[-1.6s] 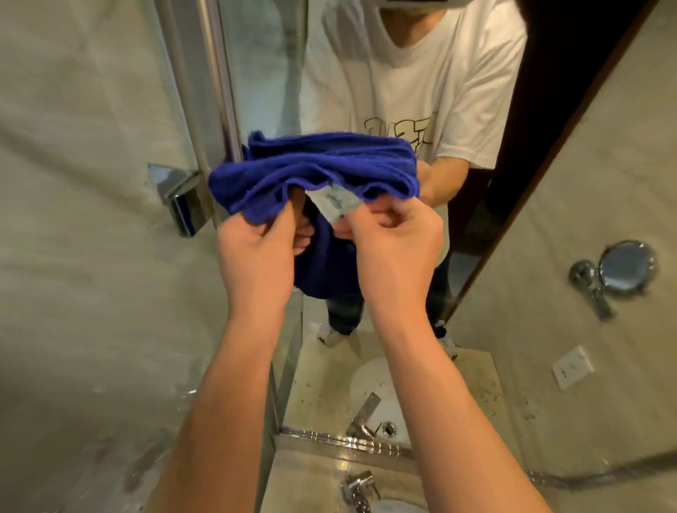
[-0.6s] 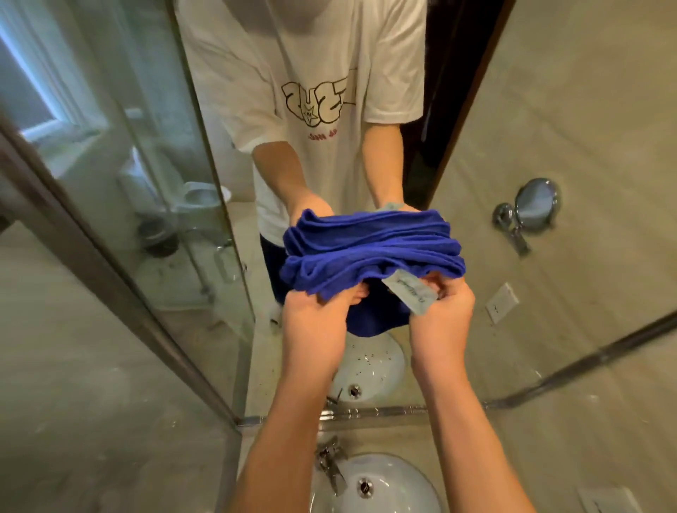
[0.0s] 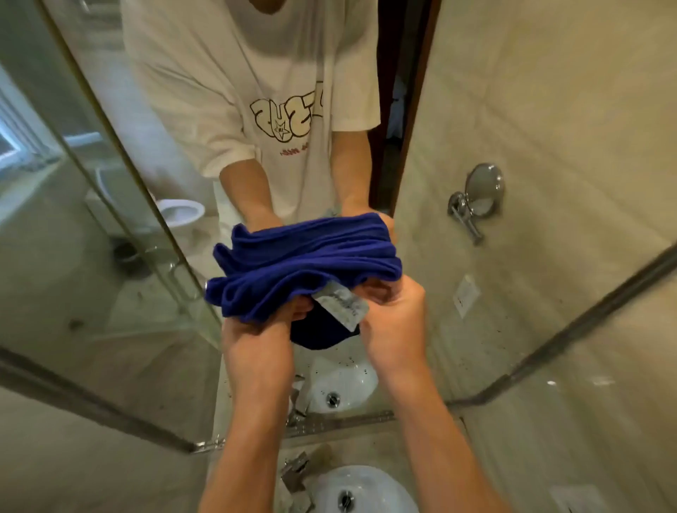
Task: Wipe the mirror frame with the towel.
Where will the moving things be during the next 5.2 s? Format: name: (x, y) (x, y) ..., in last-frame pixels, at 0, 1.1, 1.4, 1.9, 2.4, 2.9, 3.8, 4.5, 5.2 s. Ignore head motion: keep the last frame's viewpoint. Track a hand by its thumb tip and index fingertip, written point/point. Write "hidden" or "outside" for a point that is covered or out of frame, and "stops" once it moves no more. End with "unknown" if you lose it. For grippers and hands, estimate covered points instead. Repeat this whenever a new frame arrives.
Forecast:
blue towel: (307, 281) (638, 256) (615, 279) (615, 267) (592, 283) (447, 306) (94, 355) (76, 352) (247, 344)
left hand: (297, 299)/(287, 275) (627, 273)/(617, 268) (592, 295)/(598, 289) (581, 286)/(600, 284) (576, 298)/(565, 301) (428, 322)/(427, 320) (86, 378)/(72, 367) (73, 363)/(80, 355) (246, 353)/(235, 333)
right hand: (338, 287)/(349, 289) (648, 264)/outside (629, 282)/(650, 283) (631, 270)/(649, 271) (602, 283)/(621, 280) (469, 317)/(478, 324) (127, 364)/(128, 368) (117, 346)/(121, 361) (290, 344)/(305, 363)

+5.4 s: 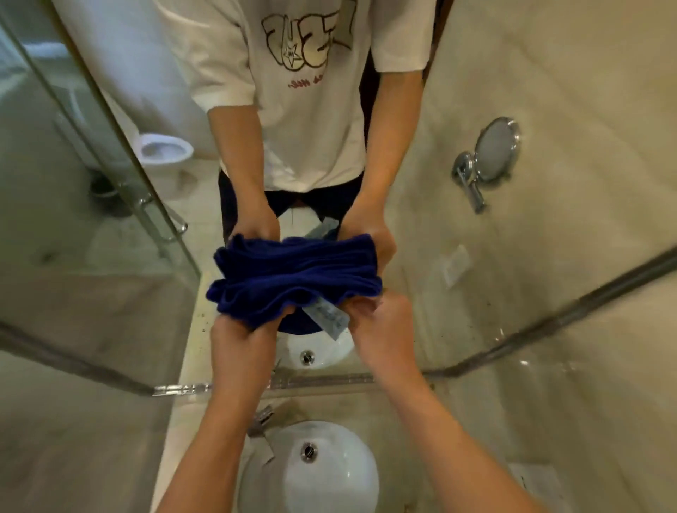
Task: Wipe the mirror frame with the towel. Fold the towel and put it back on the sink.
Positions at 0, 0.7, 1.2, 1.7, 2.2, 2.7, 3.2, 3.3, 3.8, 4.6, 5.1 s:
blue towel: (296, 291) (578, 291) (560, 292) (382, 302) (180, 310) (30, 314) (32, 326) (31, 331) outside outside (32, 453)
left hand: (291, 301)/(285, 279) (579, 304)/(581, 304) (547, 305)/(550, 303) (368, 312)/(365, 316) (167, 320)/(165, 319) outside (23, 326)/(23, 322) (26, 334)/(25, 329) outside outside outside
right hand: (337, 296)/(343, 314) (595, 301)/(597, 300) (579, 295)/(597, 292) (404, 306)/(412, 305) (197, 311)/(204, 306) (51, 320)/(65, 313) (50, 331)/(92, 336) (80, 337)/(79, 335) (45, 461)/(76, 422) outside (95, 458)/(100, 431)

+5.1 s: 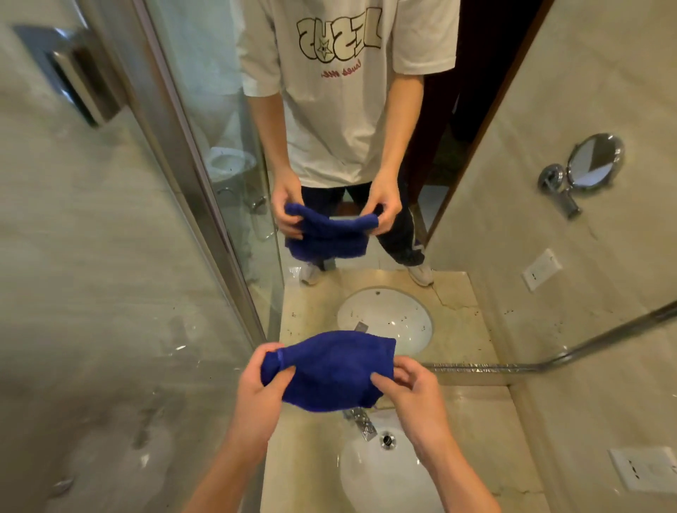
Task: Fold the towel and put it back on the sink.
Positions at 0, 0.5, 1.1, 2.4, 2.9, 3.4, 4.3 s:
blue towel: (330, 370) (292, 247) (290, 242) (379, 286) (425, 264) (510, 210) (576, 274)
left hand: (292, 371)/(293, 353) (244, 237)/(250, 243) (269, 226)/(285, 242) (360, 281)/(366, 279) (403, 254)/(408, 264) (480, 199)/(505, 217) (556, 266)/(556, 276)
right hand: (371, 377)/(372, 359) (340, 243)/(357, 239) (305, 230)/(328, 230) (404, 278)/(413, 266) (454, 252)/(462, 243) (552, 192)/(561, 181) (605, 262)/(604, 267)

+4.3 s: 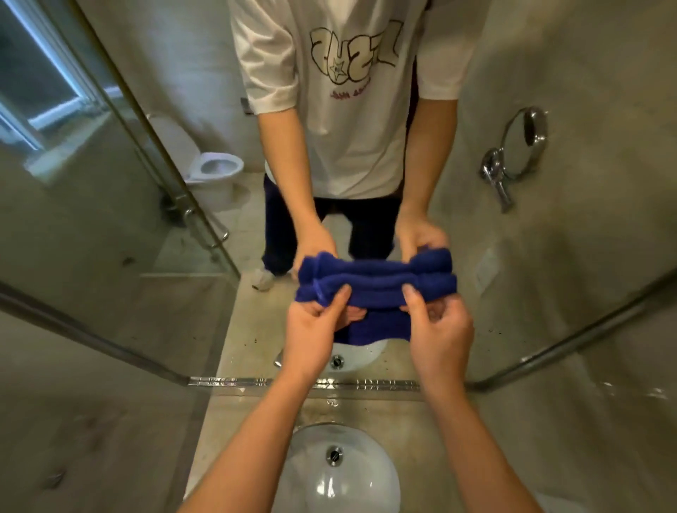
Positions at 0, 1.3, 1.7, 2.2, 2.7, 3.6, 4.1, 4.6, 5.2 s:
blue towel: (376, 298) (570, 309) (561, 323) (551, 303) (555, 331) (469, 321) (483, 318) (427, 318) (249, 322)
left hand: (347, 289)/(357, 300) (554, 296)/(548, 319) (542, 310)/(546, 335) (586, 362)/(573, 373) (560, 317)/(554, 327) (480, 312)/(467, 314) (489, 315)/(475, 306) (427, 312)/(418, 292) (237, 303)/(223, 311)
right hand: (407, 283)/(414, 287) (611, 292)/(610, 290) (605, 310)/(607, 299) (608, 304)/(603, 313) (612, 307)/(602, 313) (509, 303)/(516, 305) (533, 304)/(536, 306) (468, 302)/(470, 313) (253, 303)/(274, 302)

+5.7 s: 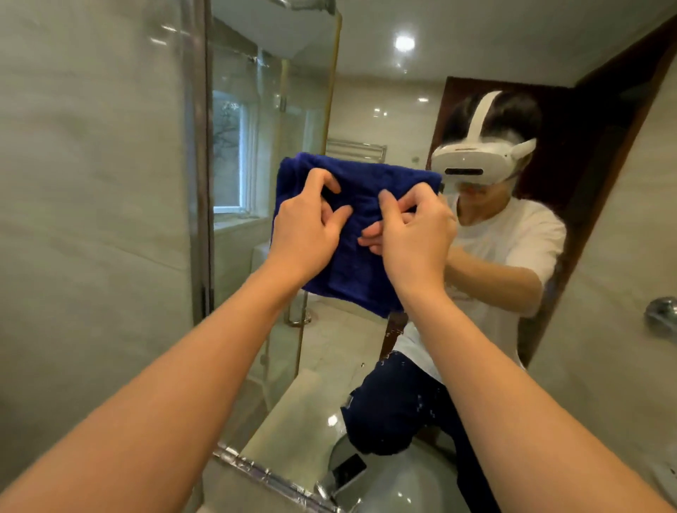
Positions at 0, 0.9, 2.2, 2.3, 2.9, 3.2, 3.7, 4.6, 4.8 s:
blue towel: (355, 231) (242, 274) (417, 336) (390, 330) (571, 380) (484, 355) outside (669, 281) outside
left hand: (348, 207)/(338, 194) (239, 263)/(226, 261) (412, 319)/(382, 325) (389, 316)/(359, 323) (577, 355)/(529, 349) (485, 341)/(445, 340) outside (672, 245)/(621, 247) outside
right hand: (385, 193)/(390, 212) (258, 246)/(262, 263) (452, 304)/(459, 332) (424, 297)/(433, 323) (616, 344)/(631, 377) (514, 325)/(528, 351) outside outside outside

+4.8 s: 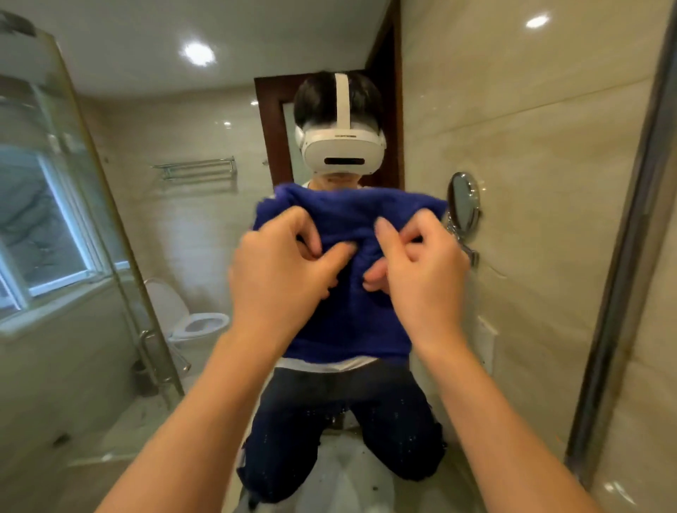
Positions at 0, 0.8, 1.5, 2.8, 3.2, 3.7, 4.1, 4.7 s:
blue towel: (347, 271) (461, 370) (481, 392) (476, 414) (367, 441) (328, 442) (193, 461) (218, 456)
left hand: (349, 240)/(314, 251) (462, 350)/(429, 359) (489, 376)/(461, 385) (481, 415)/(465, 420) (359, 431)/(346, 446) (323, 427)/(308, 446) (186, 448)/(174, 467) (215, 453)/(203, 455)
right hand: (382, 220)/(397, 250) (492, 335)/(502, 362) (514, 360)/(518, 384) (509, 394)/(509, 407) (387, 425)/(393, 433) (347, 426)/(357, 434) (208, 445)/(217, 452) (245, 435)/(247, 443)

